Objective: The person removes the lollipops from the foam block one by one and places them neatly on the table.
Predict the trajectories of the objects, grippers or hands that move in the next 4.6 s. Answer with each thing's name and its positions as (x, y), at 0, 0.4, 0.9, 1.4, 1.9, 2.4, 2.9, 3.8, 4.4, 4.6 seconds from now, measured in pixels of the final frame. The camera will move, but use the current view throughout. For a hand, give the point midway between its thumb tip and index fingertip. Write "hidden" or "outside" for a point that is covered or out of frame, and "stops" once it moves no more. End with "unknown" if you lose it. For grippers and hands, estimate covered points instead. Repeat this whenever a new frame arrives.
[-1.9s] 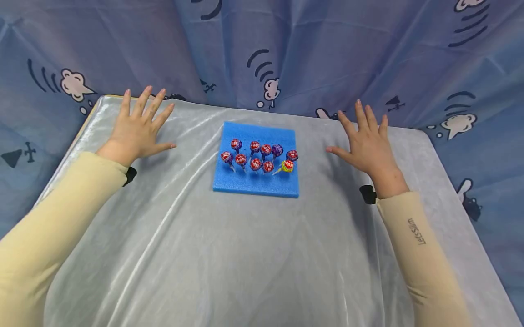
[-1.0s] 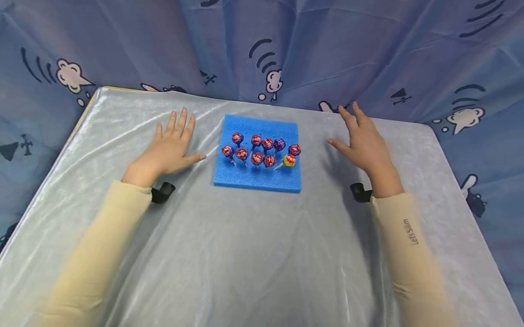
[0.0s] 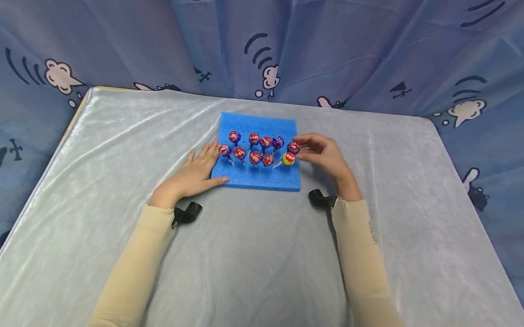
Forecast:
purple-wrapped lollipop: (293, 148) (294, 145) (294, 144) (296, 141) (305, 140) (312, 145) (304, 149) hidden hidden hidden
right hand: (303, 148) (301, 148) (301, 148) (305, 144) (317, 140) (322, 144) (317, 150) (305, 153) (298, 159) (298, 159)

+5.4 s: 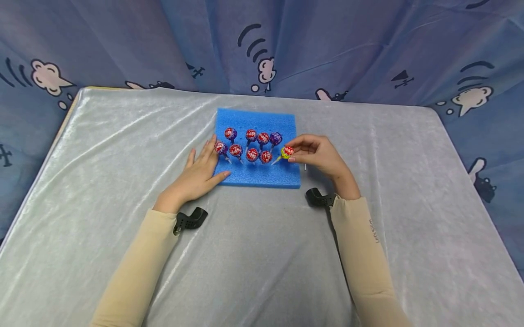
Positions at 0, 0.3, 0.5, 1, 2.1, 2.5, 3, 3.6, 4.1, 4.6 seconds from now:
yellow-wrapped lollipop: (287, 153) (287, 152) (287, 152) (287, 152) (298, 144) (311, 140) (321, 142) (316, 144) stops
right hand: (297, 153) (297, 153) (297, 153) (297, 152) (306, 144) (320, 141) (331, 139) (327, 141) (326, 144) (330, 143)

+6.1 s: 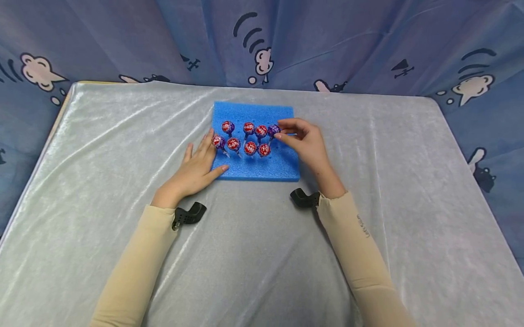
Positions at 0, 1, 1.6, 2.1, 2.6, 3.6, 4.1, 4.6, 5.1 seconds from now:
purple-wrapped lollipop: (273, 131) (274, 131) (275, 131) (280, 128) (285, 124) (303, 122) (327, 124) (330, 136) (327, 138)
right hand: (287, 129) (284, 132) (286, 132) (290, 128) (296, 125) (314, 121) (337, 122) (340, 135) (339, 136)

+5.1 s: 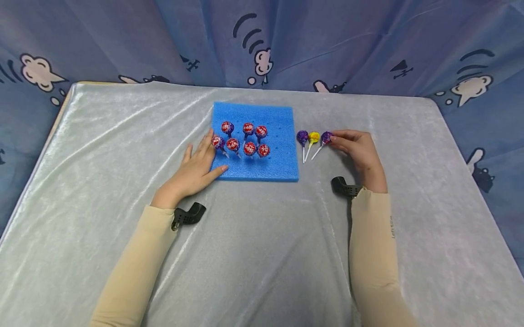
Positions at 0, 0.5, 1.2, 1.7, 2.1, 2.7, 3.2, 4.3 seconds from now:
right hand: (338, 136) (337, 138) (335, 141) (335, 140) (338, 132) (320, 124) (288, 141) (275, 146)

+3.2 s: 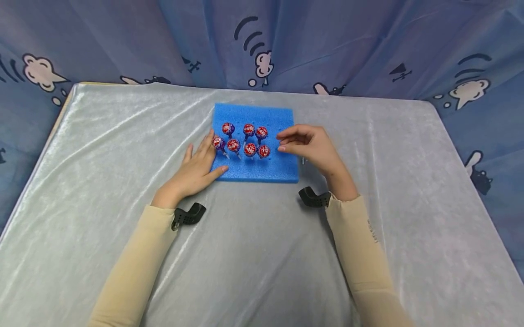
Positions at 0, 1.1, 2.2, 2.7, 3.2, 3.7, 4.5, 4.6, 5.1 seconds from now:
red and purple lollipop: (264, 152) (268, 147) (295, 137) (305, 135) (321, 133) (331, 134) (341, 140) stops
right hand: (288, 142) (275, 147) (304, 137) (313, 135) (329, 133) (338, 133) (349, 139) stops

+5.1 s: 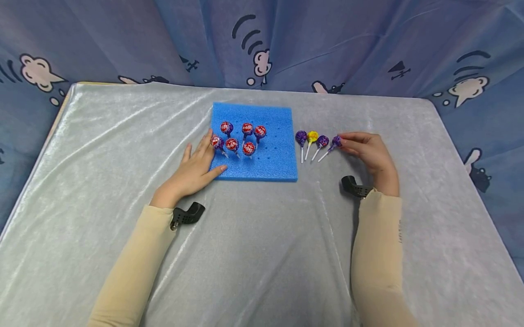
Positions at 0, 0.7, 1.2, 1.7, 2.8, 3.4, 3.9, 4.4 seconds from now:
right hand: (347, 139) (347, 140) (348, 138) (344, 129) (289, 130) (272, 133) (270, 139) (278, 133)

